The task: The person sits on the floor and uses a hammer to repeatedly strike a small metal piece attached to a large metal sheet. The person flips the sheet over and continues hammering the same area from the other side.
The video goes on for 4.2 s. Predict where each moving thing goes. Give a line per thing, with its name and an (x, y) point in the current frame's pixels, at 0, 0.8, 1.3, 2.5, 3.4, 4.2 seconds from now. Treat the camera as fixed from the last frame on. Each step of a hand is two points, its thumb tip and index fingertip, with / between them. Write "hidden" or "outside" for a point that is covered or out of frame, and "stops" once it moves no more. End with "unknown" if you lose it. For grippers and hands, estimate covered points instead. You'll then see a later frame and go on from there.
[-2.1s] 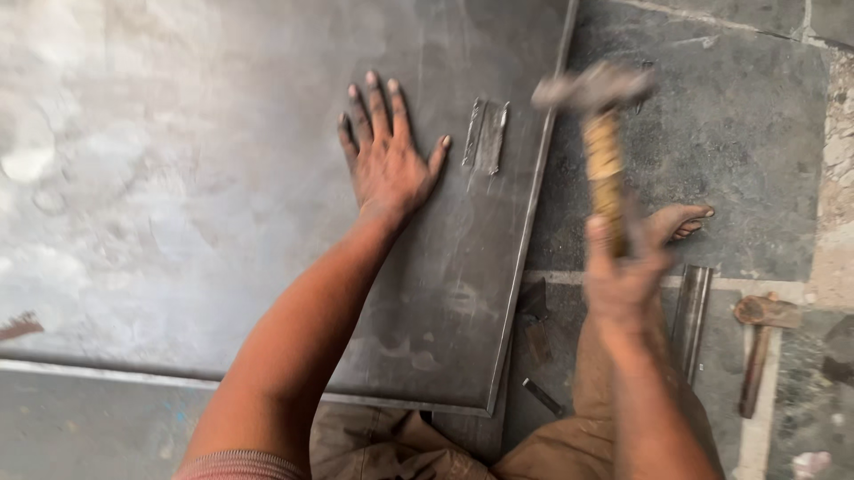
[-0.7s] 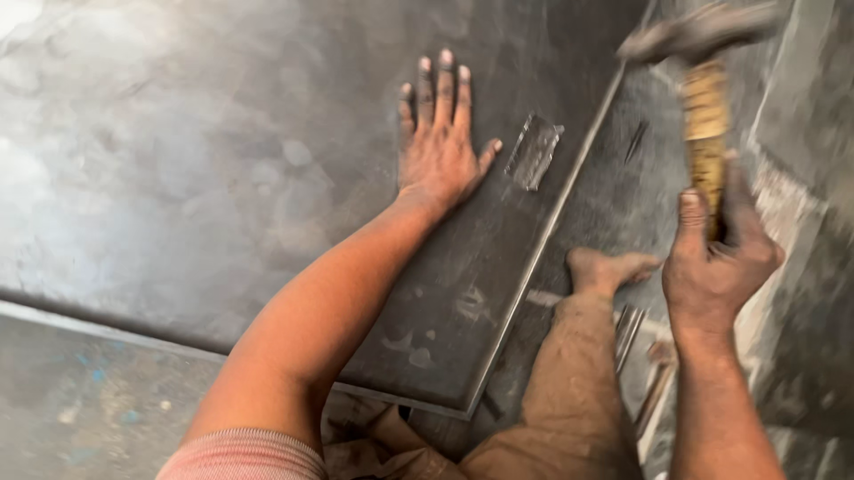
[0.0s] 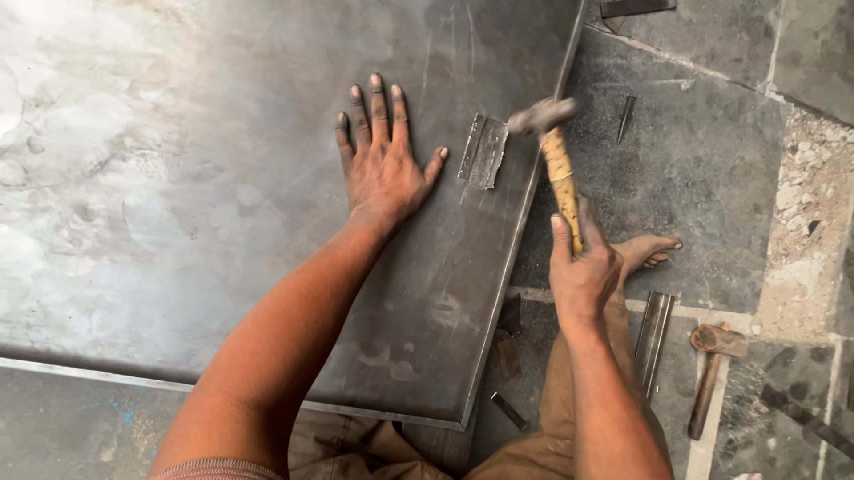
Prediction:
ball-peen hammer with yellow handle: (563, 187) (547, 215) (551, 215) (567, 213) (583, 175) (550, 187)
right hand: (575, 215)/(598, 193) (555, 242)/(584, 221) (556, 242)/(584, 216) (560, 227)/(586, 198) (572, 195)/(597, 158) (551, 206)/(566, 195)

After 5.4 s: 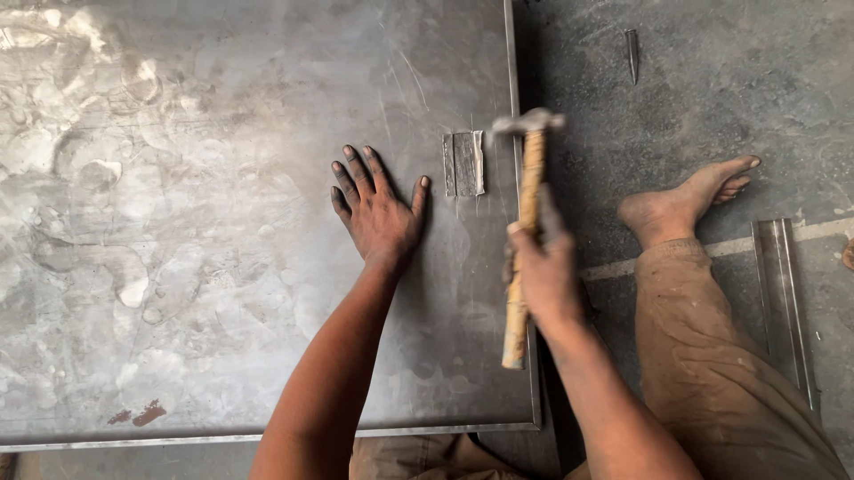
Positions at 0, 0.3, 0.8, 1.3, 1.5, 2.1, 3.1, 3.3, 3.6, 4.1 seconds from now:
ball-peen hammer with yellow handle: (527, 220) (519, 217) (567, 208) (624, 187) (544, 200) (559, 203) (579, 213) (556, 173) (532, 196) (518, 178)
right hand: (516, 229)/(547, 181) (511, 232)/(539, 182) (535, 235)/(576, 187) (577, 243)/(607, 196) (555, 237)/(571, 188) (563, 259)/(588, 215) (554, 239)/(571, 194) (559, 222)/(584, 175) (546, 220)/(562, 177) (526, 211)/(541, 165)

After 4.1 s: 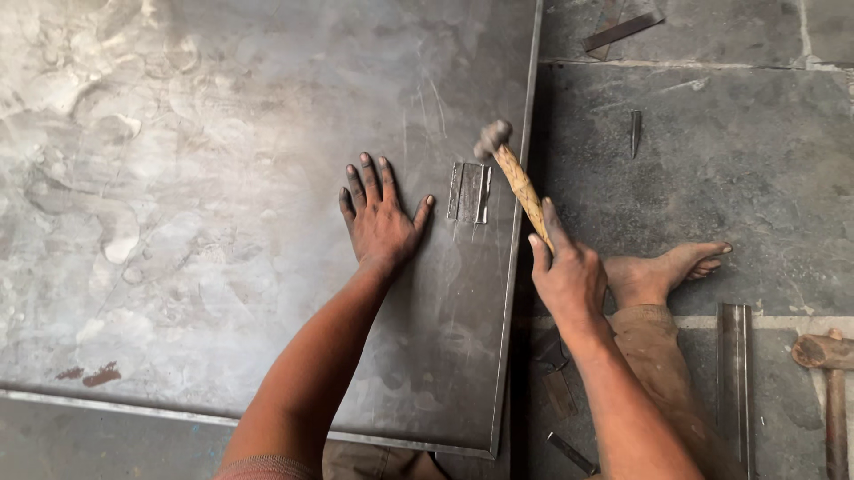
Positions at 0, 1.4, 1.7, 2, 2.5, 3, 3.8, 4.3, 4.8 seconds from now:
ball-peen hammer with yellow handle: (531, 207) (526, 223) (523, 224) (539, 227) (537, 239) (581, 242) (582, 256) (540, 269) (538, 256)
right hand: (534, 238)/(554, 199) (534, 256)/(551, 218) (535, 260)/(551, 221) (534, 263)/(554, 223) (543, 270)/(564, 233) (552, 278)/(576, 246) (557, 301)/(584, 264) (542, 301)/(562, 263) (545, 298)/(566, 260)

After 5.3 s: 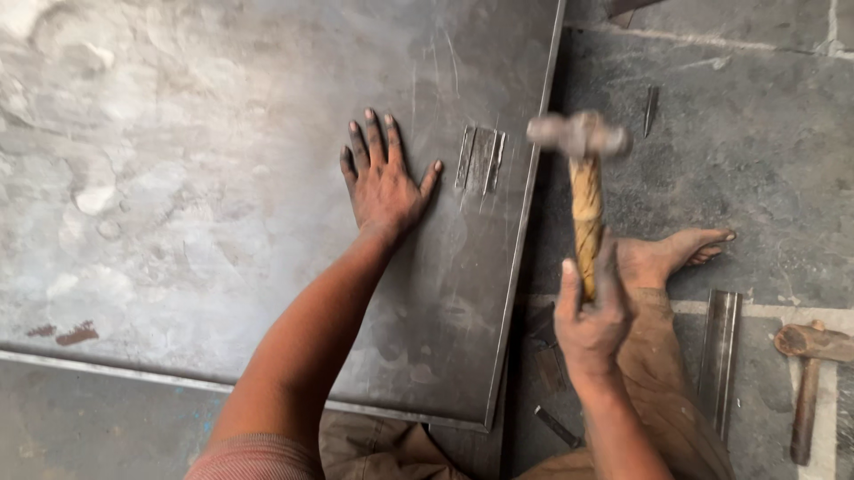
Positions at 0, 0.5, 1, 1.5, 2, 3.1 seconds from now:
ball-peen hammer with yellow handle: (587, 220) (536, 207) (572, 184) (574, 188) (550, 174) (546, 199)
right hand: (558, 253)/(589, 221) (544, 248)/(567, 214) (559, 235)/(591, 203) (553, 224)/(582, 188) (549, 218)/(575, 181) (549, 239)/(574, 207)

